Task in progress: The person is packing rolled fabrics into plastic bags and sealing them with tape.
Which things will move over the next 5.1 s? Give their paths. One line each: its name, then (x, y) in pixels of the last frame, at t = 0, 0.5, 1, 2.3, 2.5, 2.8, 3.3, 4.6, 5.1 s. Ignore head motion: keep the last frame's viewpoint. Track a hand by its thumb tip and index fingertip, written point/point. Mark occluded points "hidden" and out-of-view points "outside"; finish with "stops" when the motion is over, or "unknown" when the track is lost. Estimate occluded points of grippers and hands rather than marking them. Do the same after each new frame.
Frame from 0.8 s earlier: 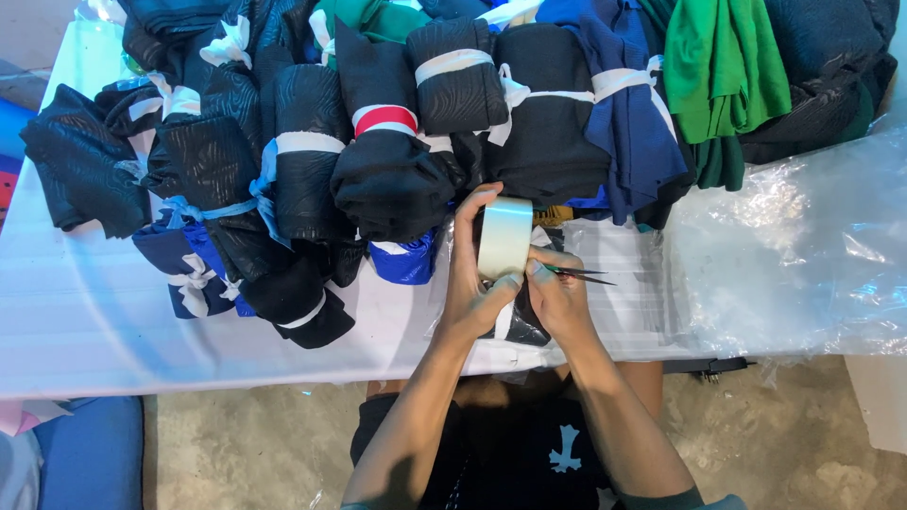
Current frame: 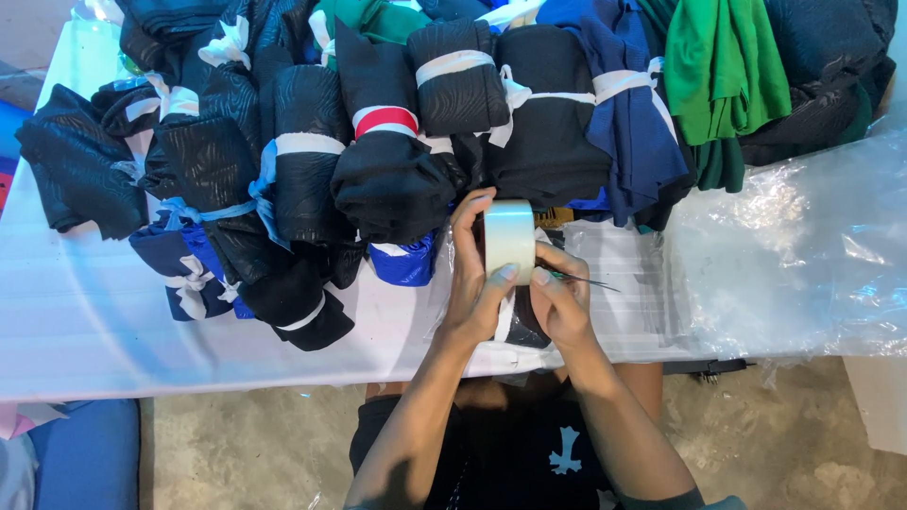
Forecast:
clear packing tape roll: (509, 241) (512, 240) (514, 241) (519, 238) (519, 238) (519, 239) (524, 237) stops
thread snips with black blades: (575, 278) (574, 270) (577, 267) (581, 269) (578, 267) (576, 264) stops
left hand: (517, 264)/(491, 199) (534, 273)/(495, 215) (530, 274)/(509, 210) (531, 266)/(511, 199) (536, 264)/(512, 202) (542, 263)/(511, 199) (541, 263)/(505, 187) (540, 266)/(504, 187) (534, 270)/(513, 191)
right hand: (536, 271)/(519, 257) (533, 268)/(518, 254) (537, 265)/(528, 256) (535, 275)/(533, 256) (531, 272)/(529, 256) (527, 270)/(529, 257) (535, 269)/(538, 248) stops

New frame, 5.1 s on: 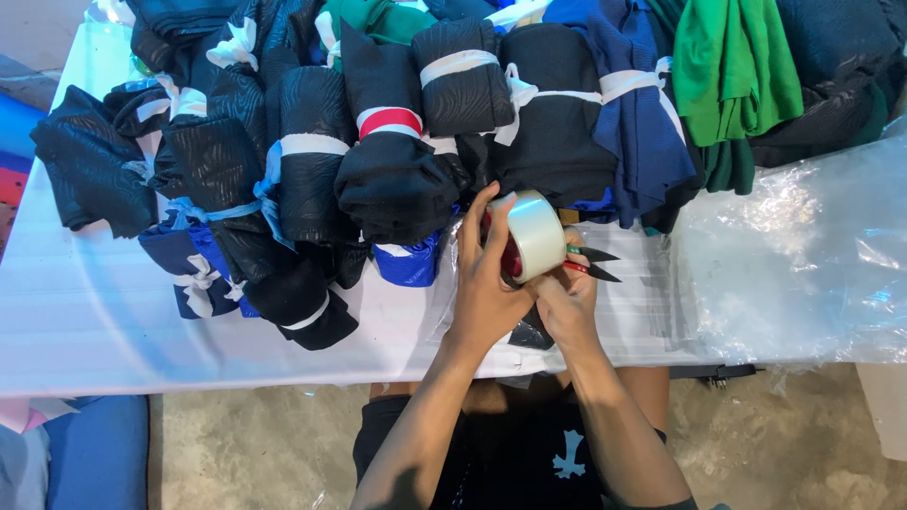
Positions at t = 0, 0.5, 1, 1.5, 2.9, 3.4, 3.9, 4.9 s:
left hand: (536, 271)/(514, 191) (552, 261)/(513, 198) (549, 262)/(514, 199) (534, 265)/(519, 199) (535, 262)/(516, 198) stops
right hand: (524, 277)/(538, 248) (516, 275)/(530, 238) (516, 275)/(531, 237) (519, 279)/(531, 247) (522, 265)/(533, 237) (525, 267)/(537, 234) (526, 263)/(538, 235) (536, 253)/(542, 232)

